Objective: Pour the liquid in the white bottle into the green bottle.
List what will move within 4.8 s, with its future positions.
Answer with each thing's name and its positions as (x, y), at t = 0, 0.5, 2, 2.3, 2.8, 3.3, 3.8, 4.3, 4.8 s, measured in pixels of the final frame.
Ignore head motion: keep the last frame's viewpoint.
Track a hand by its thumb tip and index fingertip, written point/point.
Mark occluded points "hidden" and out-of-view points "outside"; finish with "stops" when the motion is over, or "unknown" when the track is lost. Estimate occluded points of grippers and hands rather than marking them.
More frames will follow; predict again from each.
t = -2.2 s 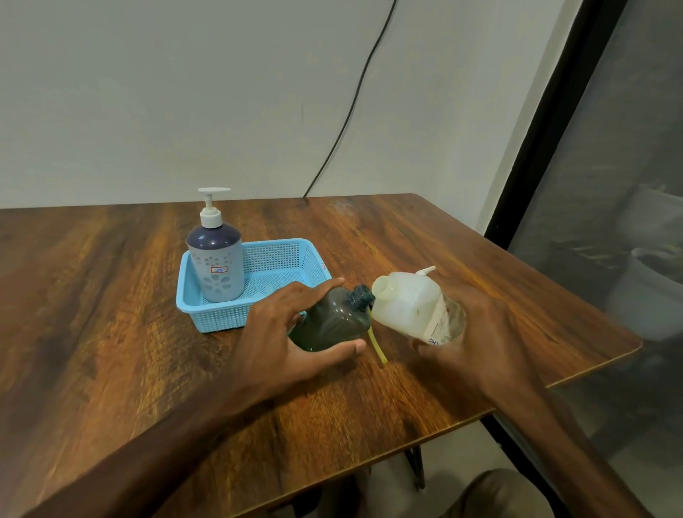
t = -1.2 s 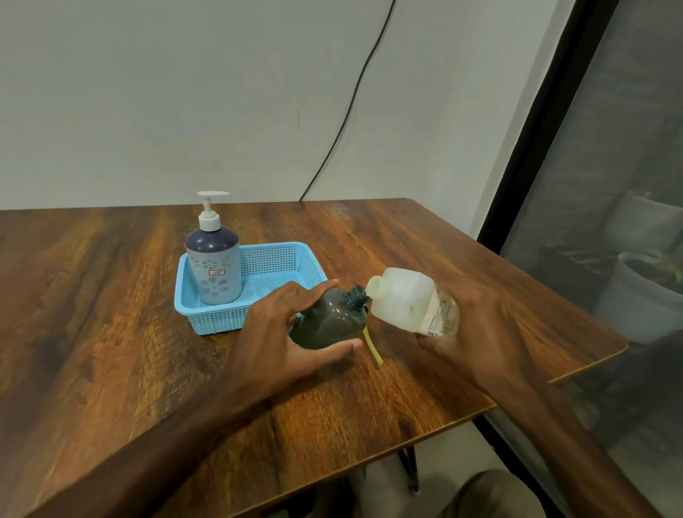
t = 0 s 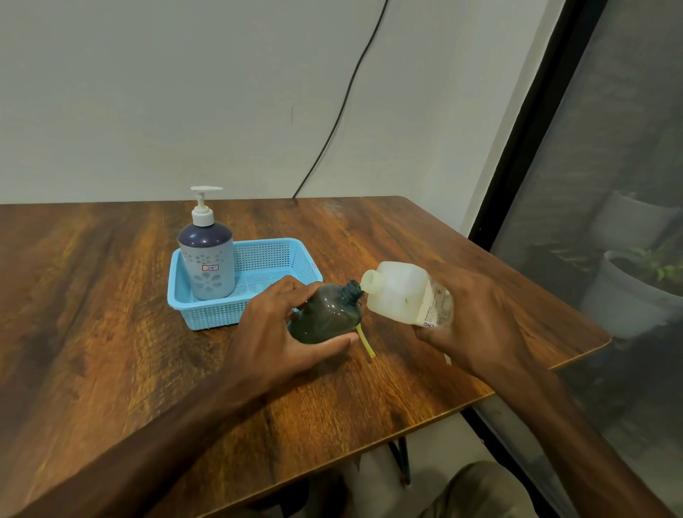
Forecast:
right hand: (413, 329)/(420, 271) (414, 328)/(419, 264) (421, 323)/(420, 264) stops

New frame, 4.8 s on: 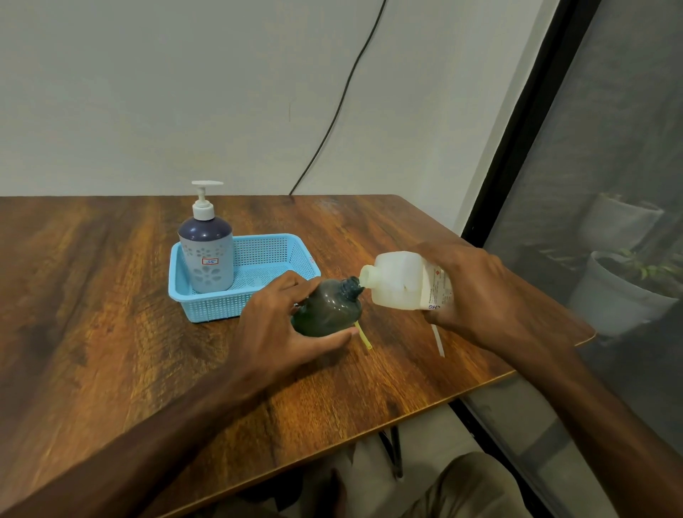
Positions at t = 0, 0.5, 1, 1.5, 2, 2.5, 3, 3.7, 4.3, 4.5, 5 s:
right hand: (418, 311)/(416, 259) (421, 311)/(418, 256) (418, 309)/(412, 251) (419, 307)/(412, 252) (421, 308)/(414, 253) (421, 307)/(408, 252) (422, 308)/(411, 253) (422, 306)/(407, 250) stops

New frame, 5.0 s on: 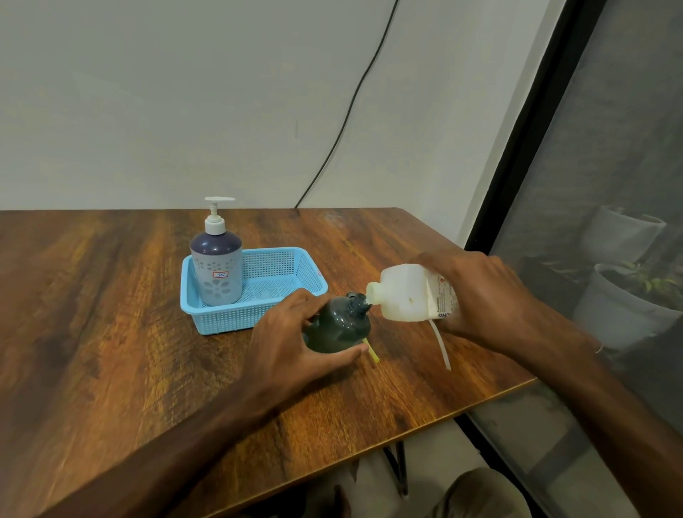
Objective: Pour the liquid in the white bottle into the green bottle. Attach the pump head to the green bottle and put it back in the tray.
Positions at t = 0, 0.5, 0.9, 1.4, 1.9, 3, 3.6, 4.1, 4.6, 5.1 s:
white plastic refill bottle: (413, 293) (413, 293) (414, 293) (413, 292) (413, 292) (412, 298) (407, 307) (412, 304) (411, 303) (413, 296)
green translucent bottle: (336, 324) (336, 324) (337, 324) (337, 325) (336, 324) (336, 322) (332, 323) (330, 323) (330, 323) (321, 323)
left hand: (364, 349)/(342, 296) (364, 348)/(341, 296) (364, 350)/(340, 296) (364, 349)/(340, 295) (364, 349)/(339, 295) (364, 345)/(337, 292) (360, 334)/(328, 290) (359, 332)/(325, 291) (361, 331)/(326, 289) (352, 329)/(317, 290)
right hand: (425, 318)/(410, 261) (425, 316)/(410, 261) (425, 317)/(407, 261) (427, 317)/(408, 261) (425, 316)/(407, 259) (420, 332)/(414, 267) (395, 327)/(413, 285) (398, 319)/(422, 283) (404, 318)/(446, 277) (354, 304)/(355, 280)

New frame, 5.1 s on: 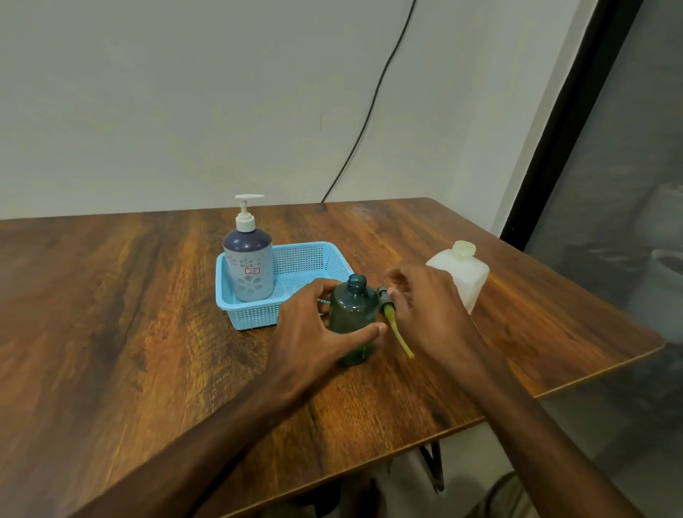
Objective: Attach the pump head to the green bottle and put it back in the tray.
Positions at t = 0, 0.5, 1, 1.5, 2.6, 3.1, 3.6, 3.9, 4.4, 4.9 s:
green pump head with yellow tube: (390, 312) (376, 326) (376, 283) (375, 210) (352, 264) (350, 270) (349, 281) (348, 282) (351, 283) (354, 277)
left hand: (386, 325)/(348, 285) (382, 327)/(345, 284) (378, 329)/(342, 284) (378, 327)/(344, 284) (378, 327)/(342, 282) (377, 328)/(344, 283) (376, 327)/(343, 285) (375, 328)/(344, 286) (380, 338)/(346, 275) (368, 279)/(347, 266)
right hand: (386, 299)/(387, 273) (372, 290)/(374, 294) (369, 294)/(373, 298) (375, 193)/(390, 163) (357, 263)/(364, 236) (354, 274)/(361, 242) (354, 287)/(357, 252) (353, 289)/(357, 254) (355, 302)/(368, 262) (337, 325)/(361, 278)

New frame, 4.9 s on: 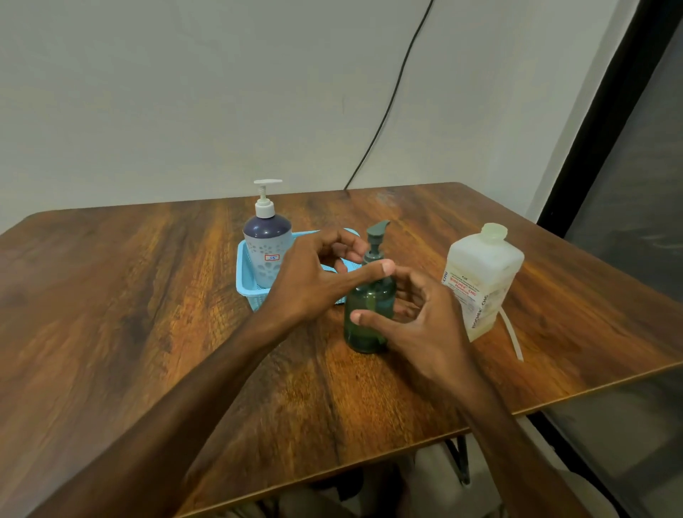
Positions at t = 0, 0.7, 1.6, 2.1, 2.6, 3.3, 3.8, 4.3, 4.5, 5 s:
left hand: (388, 264)/(367, 252) (383, 262)/(389, 244) (370, 263)/(392, 256) (380, 262)/(371, 249) (382, 267)/(365, 253) (391, 268)/(371, 242) (400, 269)/(379, 244) (387, 265)/(386, 248) (380, 268)/(383, 250) (383, 270)/(372, 252)
right hand: (355, 312)/(381, 265) (357, 315)/(380, 268) (357, 316)/(383, 265) (356, 315)/(381, 267) (357, 314)/(380, 266) (358, 315)/(380, 268) (360, 315)/(379, 267) (363, 316)/(373, 267) (367, 316)/(371, 266) (347, 316)/(369, 273)

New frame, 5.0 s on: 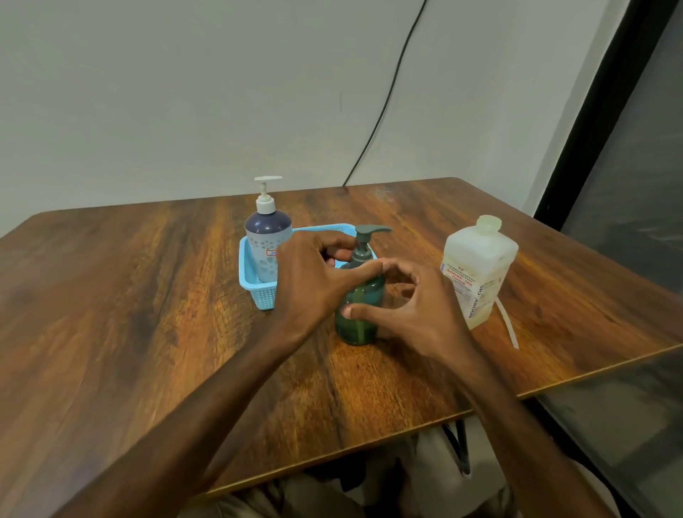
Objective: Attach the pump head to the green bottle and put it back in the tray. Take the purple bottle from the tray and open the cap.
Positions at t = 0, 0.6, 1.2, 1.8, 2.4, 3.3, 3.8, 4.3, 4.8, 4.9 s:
green translucent bottle: (360, 303) (357, 303) (359, 302) (336, 223) (331, 237) stops
green pump head with yellow tube: (361, 257) (359, 258) (358, 259) (332, 183) (328, 202) (333, 198) stops
purple pump bottle with floral label: (268, 245) (268, 245) (268, 245) (268, 245) (268, 245) (260, 221) (361, 264) (365, 314) (369, 310) (369, 309)
left hand: (381, 262)/(370, 245) (370, 266)/(372, 253) (325, 262)/(328, 257) (320, 277)/(321, 279) (321, 275)/(321, 279) (316, 275)/(309, 290) (305, 262)/(311, 248) (369, 284)/(366, 248) (376, 262)/(379, 250) (380, 263)/(383, 253)
right hand: (347, 307)/(368, 266) (350, 305)/(360, 263) (342, 296)/(366, 256) (320, 212)/(347, 189) (323, 215)/(359, 194) (249, 217)/(280, 180) (348, 258)/(379, 205) (350, 318)/(378, 259) (357, 317)/(369, 258) (355, 316)/(369, 258)

